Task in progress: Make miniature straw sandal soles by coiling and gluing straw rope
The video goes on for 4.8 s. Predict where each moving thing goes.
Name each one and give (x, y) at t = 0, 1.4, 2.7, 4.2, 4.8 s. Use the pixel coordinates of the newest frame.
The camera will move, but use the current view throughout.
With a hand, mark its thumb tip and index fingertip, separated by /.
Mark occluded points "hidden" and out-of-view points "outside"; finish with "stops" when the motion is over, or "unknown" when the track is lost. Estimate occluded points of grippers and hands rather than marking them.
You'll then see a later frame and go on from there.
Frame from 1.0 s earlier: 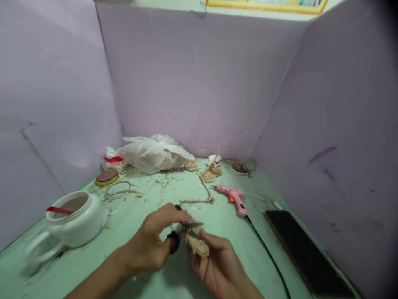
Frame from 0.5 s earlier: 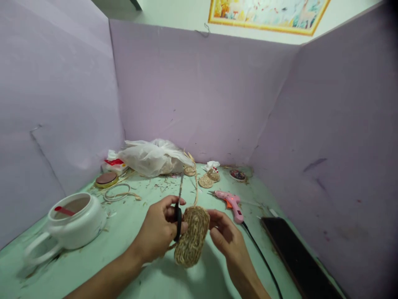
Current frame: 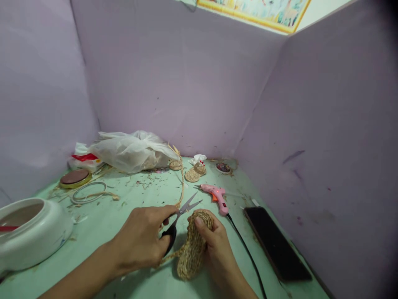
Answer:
black-handled scissors: (178, 216) (177, 233) (176, 229) hidden (115, 200)
coiled straw sole with rope tail: (194, 244) (197, 239) (198, 266) (193, 235) (185, 218)
left hand: (165, 233)/(179, 217) (149, 253)/(174, 247) (151, 241)/(181, 222) (141, 199)/(133, 210) (181, 214)/(178, 211)
right hand: (195, 218)/(195, 218) (193, 232)/(183, 233) (195, 229)/(193, 229) (208, 212)/(208, 209) (200, 231)/(206, 221)

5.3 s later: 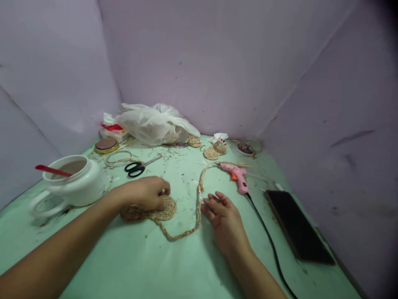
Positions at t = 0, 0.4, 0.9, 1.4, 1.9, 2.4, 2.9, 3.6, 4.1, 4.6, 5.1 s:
black-handled scissors: (141, 166) (141, 166) (141, 168) (155, 177) (173, 190) (179, 204) (181, 205) (182, 204) (183, 203) stops
coiled straw sole with rope tail: (150, 210) (157, 209) (150, 210) (150, 209) (154, 213) (170, 216) (172, 229) (173, 230) (174, 231) (179, 231) (178, 230)
length of braided straw rope: (204, 171) (204, 171) (204, 171) (204, 174) (208, 170) (205, 168) (192, 167) (200, 269) (212, 264) stops
left hand: (161, 205)/(166, 200) (159, 190)/(165, 190) (133, 174)/(137, 170) unknown
right hand: (209, 198)/(218, 195) (221, 192)/(229, 188) (201, 194)/(203, 199) (196, 197)/(197, 198) (198, 196)/(201, 195) (200, 200)/(199, 201) (200, 204)/(195, 202) (201, 204)/(195, 204) (202, 200)/(197, 204) (200, 201)/(194, 201) (200, 202)/(194, 203)

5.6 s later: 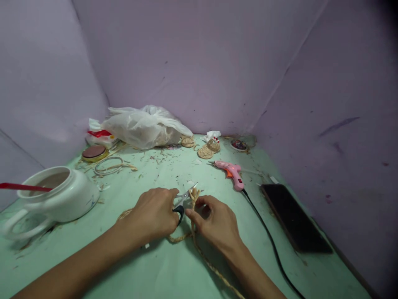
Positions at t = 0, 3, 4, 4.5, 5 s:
black-handled scissors: (182, 202) hidden (128, 177) stops
coiled straw sole with rope tail: (126, 216) (136, 223) stops
length of braided straw rope: (210, 264) (209, 148) stops
left hand: (170, 213)/(172, 210) (142, 169)/(145, 175) (199, 205)/(191, 221) (201, 210)/(195, 229) unknown
right hand: (191, 208)/(195, 207) (257, 126)/(252, 126) (195, 208)/(192, 219) (203, 211)/(200, 217) (199, 208)/(195, 210)

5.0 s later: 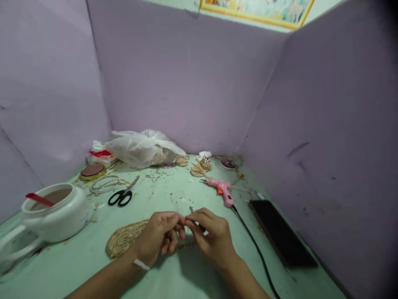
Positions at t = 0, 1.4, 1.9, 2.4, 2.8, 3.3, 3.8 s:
coiled straw sole with rope tail: (127, 238) (127, 238) (144, 233) (148, 233) (151, 232) (142, 240) (143, 240)
right hand: (191, 222)/(188, 225) (202, 217)/(201, 225) (202, 213)/(201, 212) (164, 255)/(166, 256) (164, 252)/(165, 252) (169, 249)/(168, 251) (171, 247)/(170, 251)

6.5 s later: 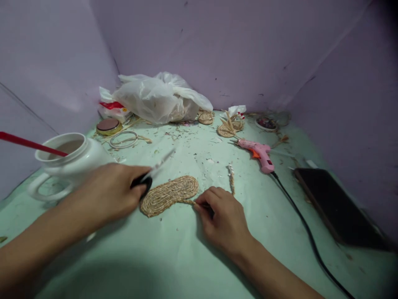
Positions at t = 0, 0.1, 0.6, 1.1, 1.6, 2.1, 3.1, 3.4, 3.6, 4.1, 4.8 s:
coiled straw sole with rope tail: (170, 194) (168, 197) (181, 188) (183, 173) (182, 173) (182, 173) (182, 172) stops
pink hot glue gun: (257, 153) (257, 153) (257, 153) (273, 141) (243, 174) (234, 177) (234, 178) (236, 177) (237, 175) (239, 172) (243, 169)
right hand: (200, 205)/(199, 208) (197, 208)/(195, 205) (268, 155)/(272, 161) (252, 159)/(252, 158) (245, 189)/(240, 178) (235, 195)/(228, 179) (235, 195)/(228, 182) (236, 193)/(229, 179) (237, 192)/(230, 178) (240, 188)/(234, 177) (246, 185)/(245, 187)

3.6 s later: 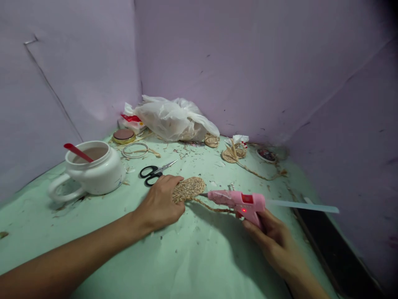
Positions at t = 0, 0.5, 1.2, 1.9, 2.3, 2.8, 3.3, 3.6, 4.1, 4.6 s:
coiled straw sole with rope tail: (187, 189) (187, 189) (185, 189) (186, 191) (187, 191) (179, 200) (181, 204) (183, 206) stops
pink hot glue gun: (241, 203) (243, 200) (246, 198) (247, 195) (249, 194) (261, 180) (254, 181) stops
left hand: (178, 200)/(184, 180) (178, 199)/(182, 179) (178, 198)/(181, 179) (179, 198)/(182, 180) (179, 200)/(184, 183) (168, 208)/(177, 192) (169, 213)/(182, 195) (171, 215)/(183, 198) stops
right hand: (240, 219)/(234, 205) (244, 216)/(237, 204) (249, 214)/(247, 216) (251, 211)/(246, 210) (251, 211)/(247, 208) (259, 183)/(261, 190) (199, 224)/(201, 225) (201, 221)/(200, 226) (201, 217)/(202, 222) (206, 215)/(206, 218)

